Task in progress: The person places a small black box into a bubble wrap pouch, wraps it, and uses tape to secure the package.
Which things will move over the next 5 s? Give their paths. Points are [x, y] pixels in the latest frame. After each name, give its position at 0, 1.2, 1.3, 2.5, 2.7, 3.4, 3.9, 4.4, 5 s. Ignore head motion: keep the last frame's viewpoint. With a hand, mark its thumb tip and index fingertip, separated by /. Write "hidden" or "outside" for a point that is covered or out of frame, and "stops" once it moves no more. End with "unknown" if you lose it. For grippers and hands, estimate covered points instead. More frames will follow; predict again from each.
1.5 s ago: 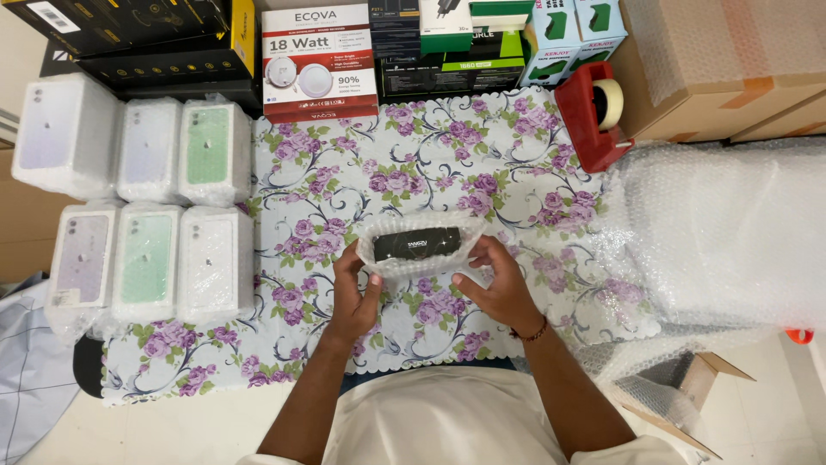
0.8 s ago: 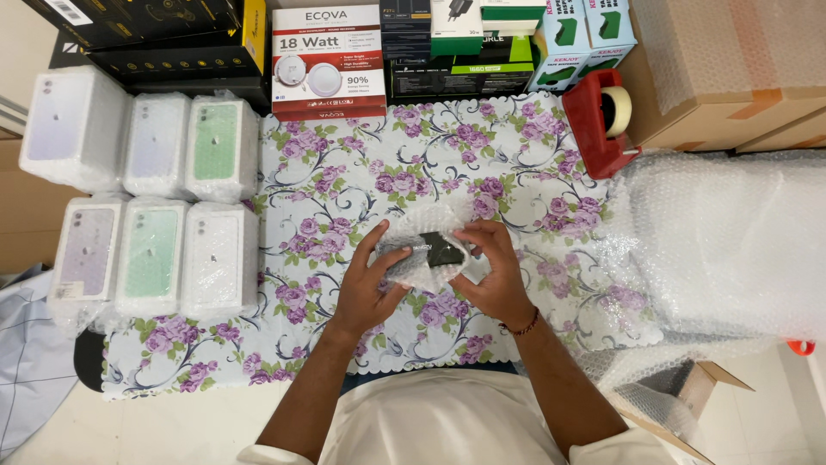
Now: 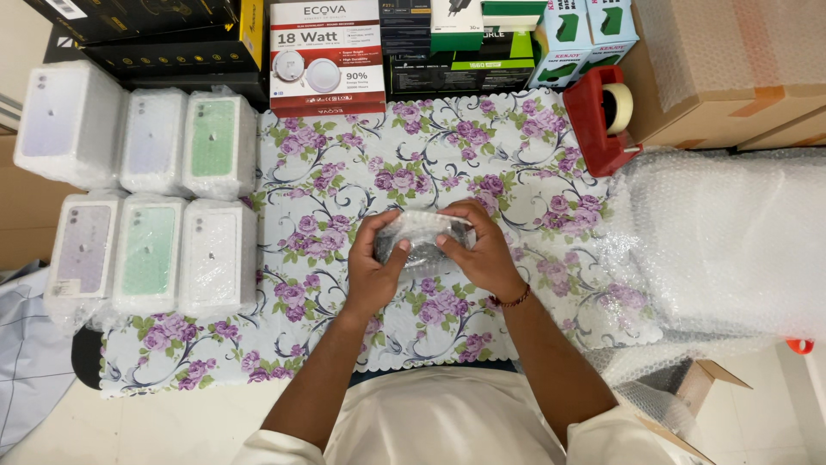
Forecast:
small black box in bubble wrap pouch: [423, 242] [429, 234] [433, 231] stops
strip of clear tape: hidden hidden hidden hidden hidden [627, 136] [628, 141] [628, 149] [627, 154]
left hand: [406, 242]/[393, 213] [421, 244]/[424, 242] [426, 241]/[424, 239] [427, 248]/[442, 232] [427, 247]/[442, 231] [424, 243]/[439, 227] stops
right hand: [439, 236]/[441, 211] [441, 262]/[447, 225] [444, 256]/[447, 221] [637, 132]/[634, 143] [627, 137]/[630, 149] [632, 138]/[633, 147] [632, 146]/[632, 149] [645, 145]/[634, 155] [631, 151]/[624, 158]

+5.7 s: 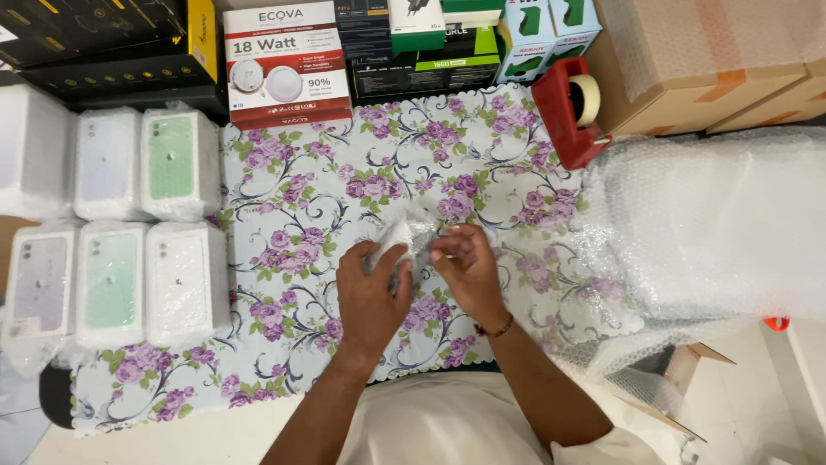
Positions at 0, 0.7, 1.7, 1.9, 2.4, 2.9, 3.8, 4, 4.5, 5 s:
small black box in bubble wrap pouch: [405, 248] [379, 249] [376, 257] [376, 257] [376, 260] [390, 259] [399, 262] [403, 258] [396, 254] [404, 264]
strip of clear tape: [429, 243] [393, 236] [392, 255] [390, 256] [388, 254] hidden hidden hidden hidden hidden
left hand: [404, 261]/[402, 245] [396, 260]/[391, 240] [394, 272]/[390, 244] [394, 272]/[388, 245] [395, 271]/[389, 237] [376, 247]/[365, 208] [397, 287]/[365, 237] [397, 290]/[361, 240] [404, 301]/[361, 233] [408, 301]/[369, 235]
right hand: [436, 251]/[452, 227] [408, 249]/[405, 233] [398, 251]/[398, 249] [396, 254]/[397, 251] [394, 252]/[395, 252] [390, 302]/[408, 244] [448, 228]/[421, 268] [470, 234]/[465, 226] [445, 261]/[442, 266] [459, 263]/[447, 274]

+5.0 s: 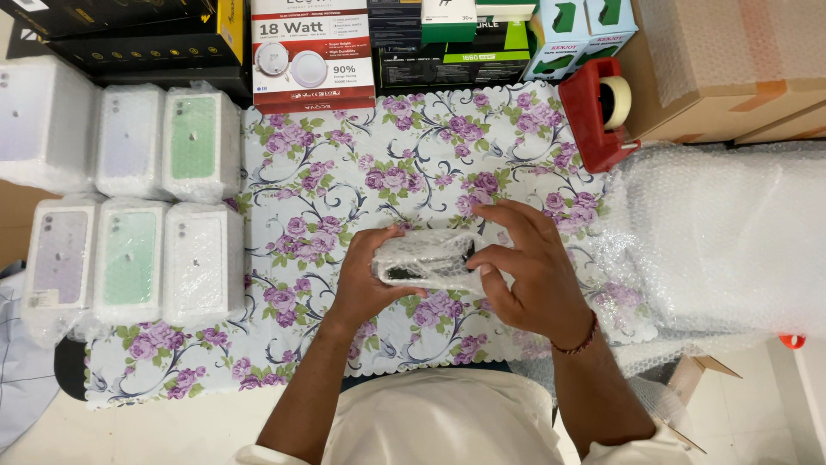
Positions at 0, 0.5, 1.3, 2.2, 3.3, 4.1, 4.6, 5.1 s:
small black box in bubble wrap pouch: [427, 258] [417, 258] [419, 252] [420, 218] [417, 215] [416, 230] [422, 234] [418, 242]
left hand: [427, 295]/[392, 227] [425, 294]/[389, 227] [420, 279]/[378, 221] [415, 252]/[406, 227] [411, 224]/[383, 187] [409, 223]/[408, 225] [413, 282]/[407, 243] [405, 257]/[417, 261]
right hand: [486, 261]/[472, 271] [486, 272]/[451, 279] [459, 301]/[481, 196] [443, 245]/[457, 216] [433, 219]/[452, 184] [414, 257]/[435, 219] [428, 260]/[438, 218] [437, 239]/[411, 206]

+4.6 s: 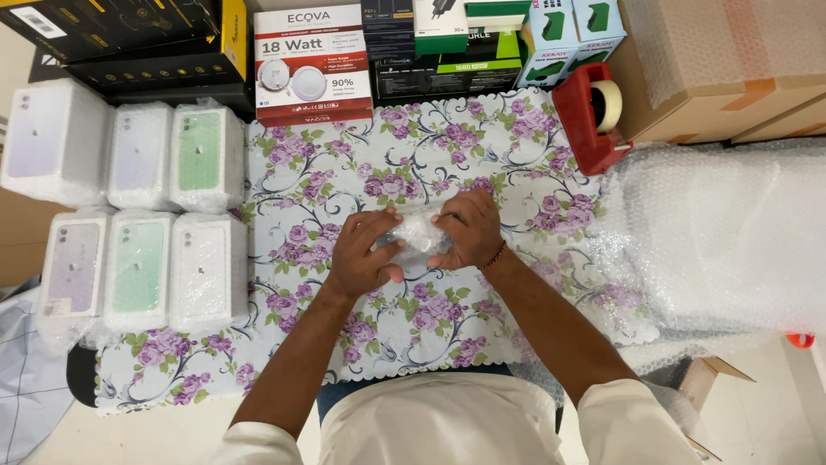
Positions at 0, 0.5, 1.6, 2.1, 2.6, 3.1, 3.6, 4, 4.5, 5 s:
left hand: [408, 283]/[402, 246] [398, 259]/[411, 263] [428, 282]/[429, 251] [434, 287]/[426, 258] [444, 287]/[436, 256] stops
right hand: [423, 263]/[433, 221] [431, 242]/[406, 210] [441, 227]/[440, 208] [627, 138]/[631, 143] [620, 134]/[620, 140] [624, 133]/[623, 144] [633, 136]/[627, 145] [607, 136]/[625, 145] [590, 136]/[624, 138] [597, 133]/[611, 128]

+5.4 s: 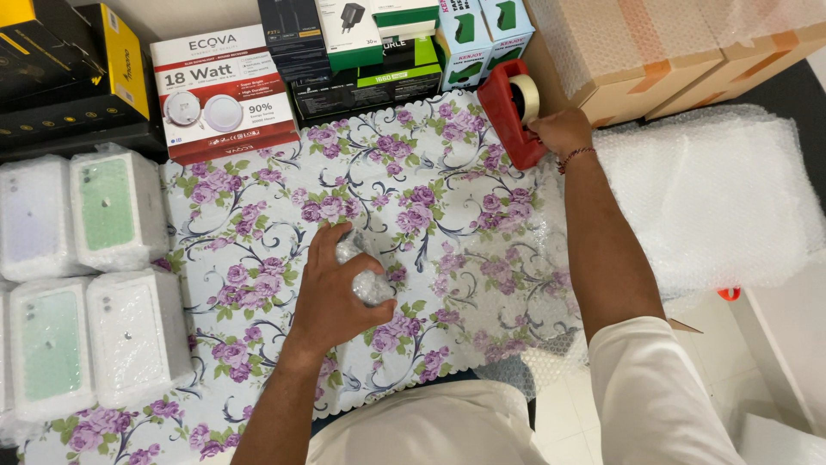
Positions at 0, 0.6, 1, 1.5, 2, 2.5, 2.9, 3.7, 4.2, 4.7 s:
strip of clear tape: hidden hidden [546, 127] [545, 134] [543, 139] [543, 137] [545, 137] [544, 151] [418, 256] [377, 271]
left hand: [391, 305]/[377, 276] [391, 305]/[377, 274] [390, 304]/[376, 274] [389, 304]/[375, 272] [388, 302]/[373, 271] [391, 303]/[377, 273] [388, 303]/[374, 272] [389, 302]/[374, 272] [392, 302]/[377, 269] [391, 302]/[383, 251]
right hand: [525, 128]/[534, 131] [541, 122]/[540, 121] [552, 125]/[563, 117] [550, 138]/[561, 130] [549, 138]/[554, 133] [548, 133]/[541, 150] [548, 135]/[542, 148] [545, 147]/[539, 154] [429, 246]/[425, 245] [377, 269]/[379, 270]

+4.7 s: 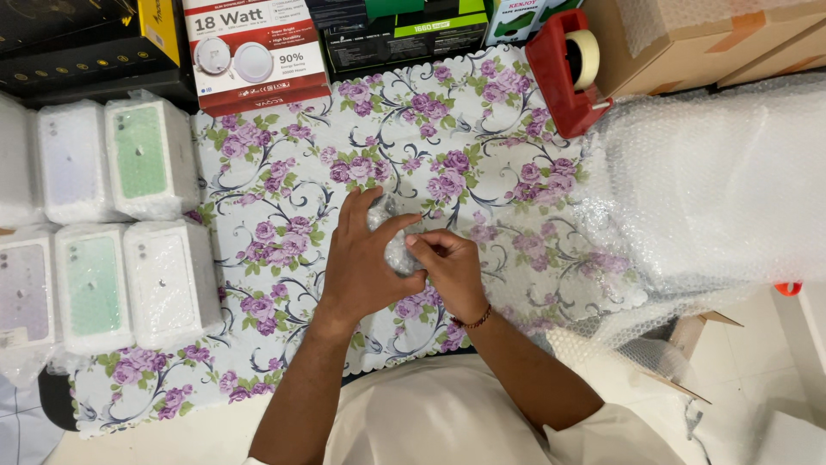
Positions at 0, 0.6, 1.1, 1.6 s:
left hand: [420, 273]/[415, 221] [412, 279]/[409, 219] [415, 277]/[412, 218] [413, 275]/[384, 205]
right hand: [407, 239]/[409, 240] [401, 242]/[410, 244] [404, 239]/[408, 243] [384, 292]/[407, 245]

